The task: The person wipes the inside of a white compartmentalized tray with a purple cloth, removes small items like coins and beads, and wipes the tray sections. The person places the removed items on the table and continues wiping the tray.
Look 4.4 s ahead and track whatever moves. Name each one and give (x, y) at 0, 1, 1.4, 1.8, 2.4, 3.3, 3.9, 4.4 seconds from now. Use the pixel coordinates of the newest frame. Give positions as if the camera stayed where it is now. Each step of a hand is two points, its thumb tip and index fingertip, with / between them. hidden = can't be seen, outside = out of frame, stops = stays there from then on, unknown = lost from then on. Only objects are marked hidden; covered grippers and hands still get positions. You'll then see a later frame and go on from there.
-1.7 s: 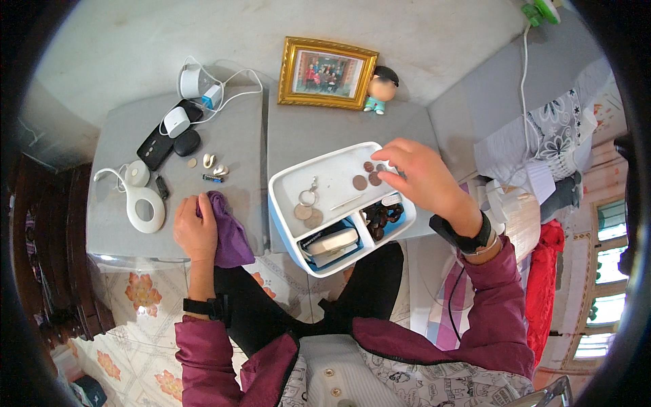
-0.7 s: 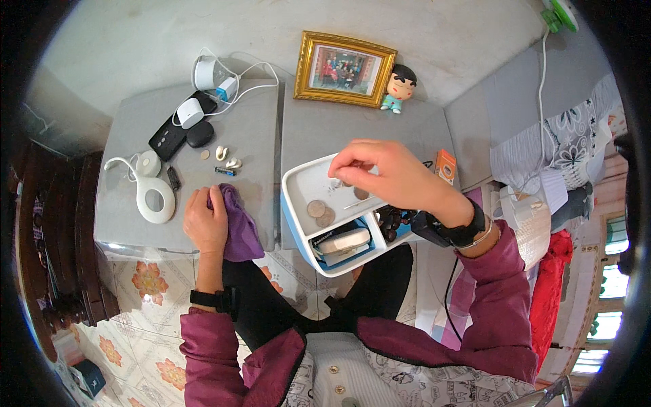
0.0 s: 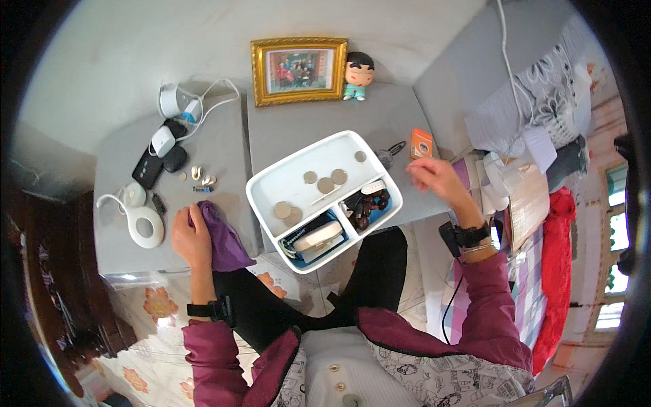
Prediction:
white and blue compartment tray: (323, 200) (304, 196) (308, 185) (317, 189) stops
purple cloth: (224, 239) (364, 234) (372, 187) (401, 193) (361, 171) (399, 204) (386, 201) (397, 211)
few loose coins: (325, 181) (325, 181) (325, 181) (325, 181) (325, 181) (309, 189) (307, 210) (314, 212)
left hand: (192, 209)/(193, 216) (232, 199)/(235, 188) (273, 262)/(267, 250) (297, 225)/(287, 203) (298, 199)/(285, 179) (287, 202)/(279, 178) (281, 190)/(283, 178) (282, 209)/(288, 194)
right hand: (412, 168)/(407, 167) (365, 234)/(354, 218) (370, 174)/(352, 166) (392, 193)/(394, 178) (362, 189)/(373, 166) (393, 211)/(404, 190) (378, 201)/(392, 171) (397, 199)/(403, 189)

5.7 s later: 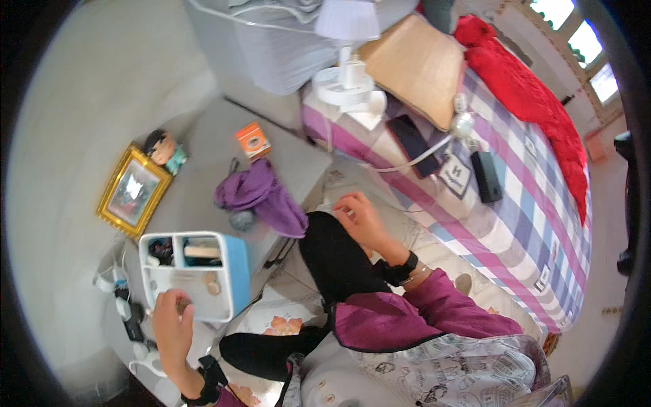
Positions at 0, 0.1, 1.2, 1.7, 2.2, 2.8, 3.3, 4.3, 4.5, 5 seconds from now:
stack of silver coins: (212, 283) (212, 283) (212, 283) (212, 283) (212, 283) (212, 283) (212, 282) (160, 324) (171, 333) (169, 333)
left hand: (188, 312)/(183, 300) (189, 312)/(184, 301) (159, 323)/(154, 319) (147, 306)/(140, 299) (162, 290)/(155, 277) (171, 294)/(161, 286) (221, 287)/(206, 271) (170, 320)/(159, 314) (178, 333)/(166, 328) (180, 321)/(176, 318)
right hand: (337, 212)/(338, 207) (336, 214)/(336, 210) (354, 205)/(351, 204) (329, 217)/(325, 216) (336, 220)/(332, 221) (330, 227)/(327, 228) (329, 230)/(326, 229) (328, 231)/(324, 232) (327, 232)/(323, 232) (281, 187)/(276, 176)

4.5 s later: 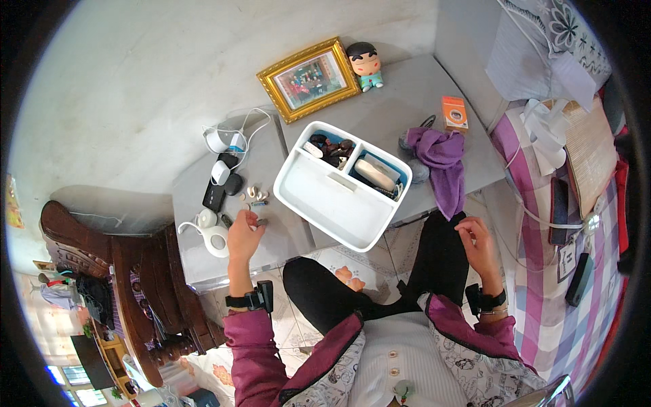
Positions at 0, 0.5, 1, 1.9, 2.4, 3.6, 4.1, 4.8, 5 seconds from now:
white and blue compartment tray: (343, 186) (343, 186) (343, 186) (340, 173) (341, 177) (346, 176) stops
purple cloth: (440, 163) (440, 163) (529, 130) (355, 222) (324, 190) (381, 228) (473, 263) (393, 230) (383, 247)
left hand: (262, 226)/(253, 215) (274, 218)/(272, 213) (284, 217)/(275, 208) (329, 210)/(295, 185) (329, 211)/(295, 185) (339, 216)/(291, 182) (321, 216)/(280, 183) (315, 197)/(295, 180) (313, 196)/(296, 181)
right hand: (462, 230)/(459, 229) (461, 168)/(463, 156) (563, 139)/(556, 106) (349, 194)/(327, 194) (319, 174)/(312, 171) (399, 231)/(388, 232) (472, 234)/(464, 235) (400, 221)/(402, 218) (391, 234)/(390, 235)

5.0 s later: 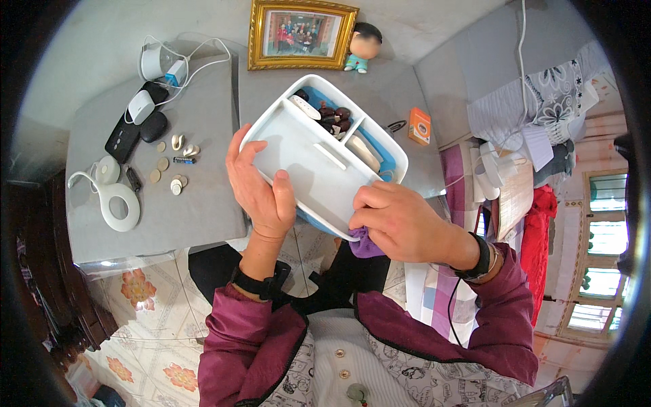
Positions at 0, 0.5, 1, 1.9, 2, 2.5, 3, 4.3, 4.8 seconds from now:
white and blue compartment tray: (323, 156) (326, 160) (324, 161) (323, 163) (323, 162) (323, 169) stops
purple cloth: (365, 244) (415, 252) (375, 213) (395, 192) (381, 218) (382, 269) (268, 258) (230, 250) (166, 286)
left hand: (283, 168)/(260, 141) (284, 169)/(262, 145) (285, 168)/(262, 147) (282, 169)/(263, 150) (281, 170)/(263, 150) (276, 178)/(252, 160) (261, 253)/(256, 226) (193, 236)/(198, 226) (93, 295)/(104, 270)
right hand: (369, 230)/(367, 231) (420, 248)/(407, 238) (386, 217)/(388, 209) (383, 230)/(378, 219) (376, 243)/(367, 233) (402, 240)/(391, 235) (404, 189)/(403, 181) (417, 178)/(414, 171) (385, 174)/(383, 170)

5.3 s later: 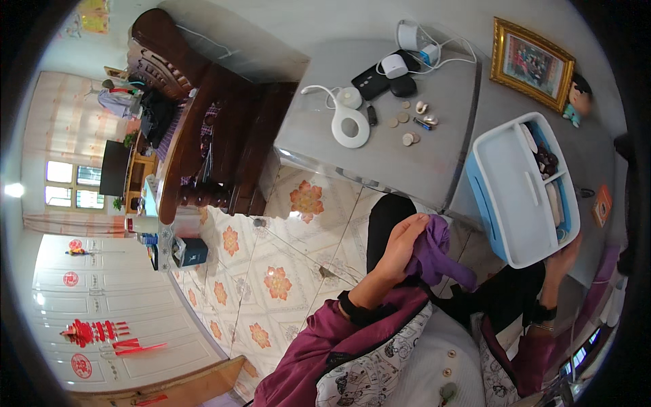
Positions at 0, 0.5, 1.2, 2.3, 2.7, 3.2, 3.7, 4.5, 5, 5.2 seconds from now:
purple cloth: (437, 254) (430, 244) (428, 241) (420, 231) (494, 210) (491, 198) (457, 223) (499, 223) (482, 286) (498, 279)
left hand: (424, 218)/(433, 225) (423, 212)/(433, 217) (420, 211)/(429, 216) (400, 219)/(403, 191) (494, 260)/(515, 252) (493, 260)/(505, 261) (457, 242)/(455, 201) (515, 284)/(528, 276) (470, 250)/(483, 237) (461, 299)/(492, 255)
right hand: (561, 233)/(571, 222) (560, 230)/(577, 220) (559, 229)/(579, 217) (572, 242)/(572, 226) (559, 223)/(569, 197) (559, 230)/(566, 204) (559, 231)/(566, 204) (567, 221)/(561, 200) (565, 216)/(561, 197) (564, 216)/(564, 198)

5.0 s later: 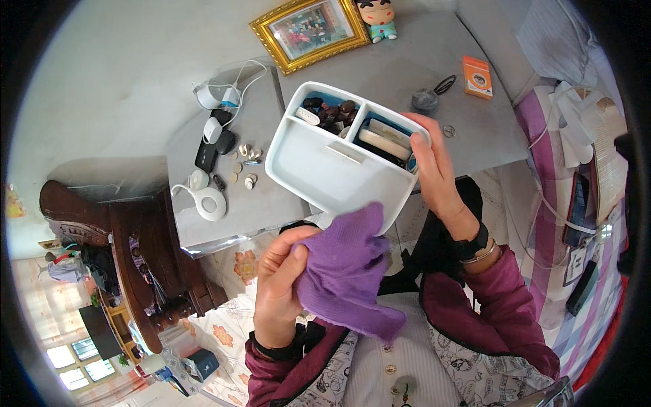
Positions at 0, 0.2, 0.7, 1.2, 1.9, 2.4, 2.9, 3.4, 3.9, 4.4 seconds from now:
purple cloth: (346, 273) (365, 255) (355, 274) (367, 259) (383, 257) (384, 256) (377, 252) (369, 258) (397, 253) (404, 244)
left hand: (301, 255)/(315, 233) (335, 295)/(339, 239) (344, 277)/(347, 266) (347, 258)/(351, 238) (345, 266)/(353, 239) (354, 284)/(357, 234) (366, 292)/(321, 245) (364, 285)/(345, 265) (360, 279)/(353, 260) (365, 282)/(351, 257)
right hand: (415, 134)/(404, 119) (414, 136)/(407, 117) (378, 285)/(376, 265) (372, 275)/(373, 251) (418, 221)/(392, 226) (426, 227)/(410, 211) (410, 257)/(406, 218) (378, 271)/(375, 247) (400, 244)/(378, 236) (422, 234)/(396, 226)

